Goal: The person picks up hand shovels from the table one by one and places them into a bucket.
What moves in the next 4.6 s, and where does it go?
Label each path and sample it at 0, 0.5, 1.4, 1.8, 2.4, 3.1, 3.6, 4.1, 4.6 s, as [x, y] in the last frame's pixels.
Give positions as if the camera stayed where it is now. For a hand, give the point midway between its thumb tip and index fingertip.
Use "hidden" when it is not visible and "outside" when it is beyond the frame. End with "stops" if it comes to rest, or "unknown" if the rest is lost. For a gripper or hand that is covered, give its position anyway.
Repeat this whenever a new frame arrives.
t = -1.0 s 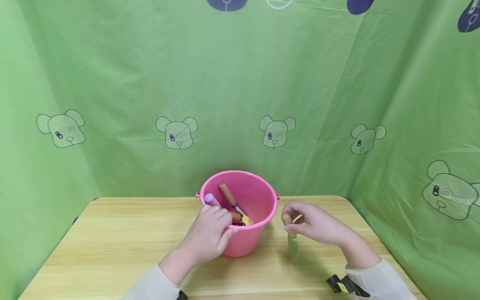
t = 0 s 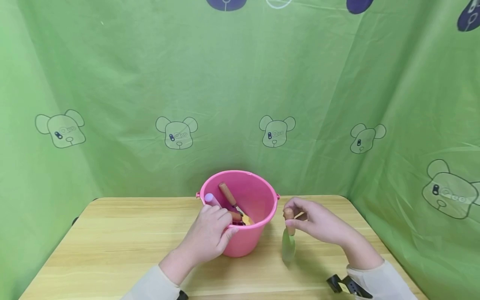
green hand shovel with wooden handle: [289, 234] [292, 230] [301, 216] [305, 209] [302, 193] [280, 184] [271, 186] [265, 190] [260, 196]
right hand: [298, 219] [301, 215] [313, 199] [319, 192] [318, 176] [294, 165] [284, 167] [277, 172] [270, 174]

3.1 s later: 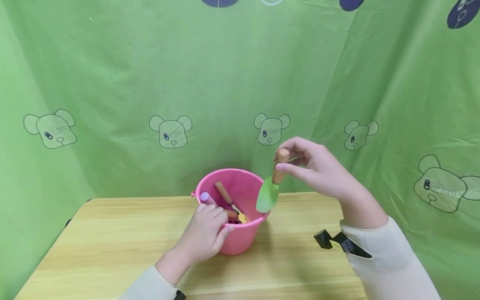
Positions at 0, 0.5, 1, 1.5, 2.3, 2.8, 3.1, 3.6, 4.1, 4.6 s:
green hand shovel with wooden handle: [275, 182] [266, 184] [260, 188] [255, 194] [250, 201] [248, 205] [246, 207] [244, 208] [243, 210] [240, 212]
right hand: [289, 162] [279, 165] [272, 169] [265, 172] [257, 180] [253, 185] [251, 187] [248, 190] [246, 194] [244, 196]

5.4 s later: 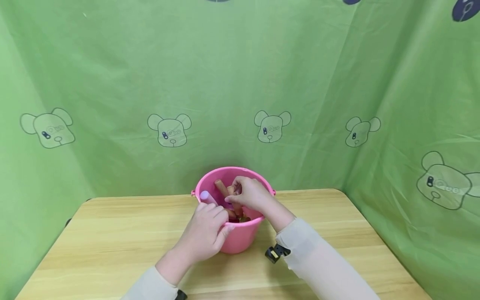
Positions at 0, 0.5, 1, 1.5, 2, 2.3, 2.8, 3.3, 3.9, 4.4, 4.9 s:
green hand shovel with wooden handle: [239, 211] [241, 210] [241, 209] [241, 208] [243, 208] [244, 208] [248, 210] [251, 214] [252, 216] [253, 208] [253, 208]
right hand: [242, 195] [243, 194] [244, 194] [244, 193] [245, 189] [245, 184] [247, 183] [250, 183] [250, 185] [250, 181] [254, 180]

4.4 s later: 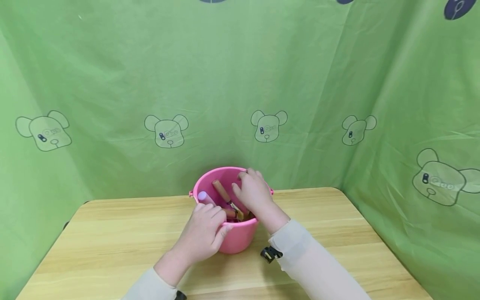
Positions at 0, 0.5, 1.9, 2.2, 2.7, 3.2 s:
right hand: [248, 180] [251, 179] [253, 216] [252, 223] stops

